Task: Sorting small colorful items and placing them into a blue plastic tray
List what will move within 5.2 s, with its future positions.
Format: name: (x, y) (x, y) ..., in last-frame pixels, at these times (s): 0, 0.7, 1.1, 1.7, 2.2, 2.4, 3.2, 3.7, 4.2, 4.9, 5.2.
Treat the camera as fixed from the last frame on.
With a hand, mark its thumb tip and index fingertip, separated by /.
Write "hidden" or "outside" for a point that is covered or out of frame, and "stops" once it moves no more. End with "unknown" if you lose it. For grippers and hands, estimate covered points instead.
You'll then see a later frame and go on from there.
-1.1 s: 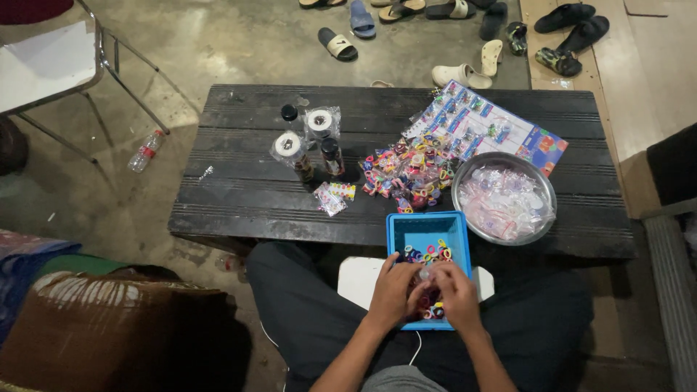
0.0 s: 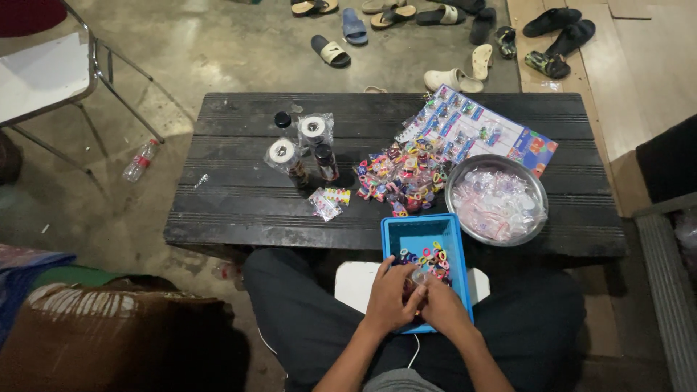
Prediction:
right hand: (420, 294)/(410, 281) (429, 278)/(431, 274) (428, 281)/(424, 278) (423, 285)/(422, 282) (424, 285)/(424, 281) (424, 283)/(423, 278) (421, 281)/(422, 279) (421, 283)/(419, 280) (430, 279)/(428, 272) (427, 303)/(418, 285) (424, 292)/(417, 284)

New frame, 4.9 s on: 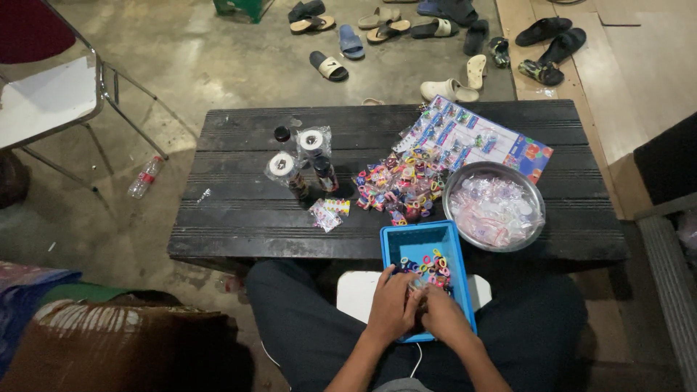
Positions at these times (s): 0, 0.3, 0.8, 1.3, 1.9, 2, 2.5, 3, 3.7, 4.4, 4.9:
right hand: (429, 311)/(419, 294) (426, 300)/(418, 293) (431, 287)/(433, 276) (428, 288)/(426, 288) (422, 293)/(421, 291) (425, 291)/(423, 289) (424, 292)/(423, 285) (424, 291)/(423, 286) (424, 291)/(424, 289) (421, 293)/(418, 290) (433, 287)/(432, 283)

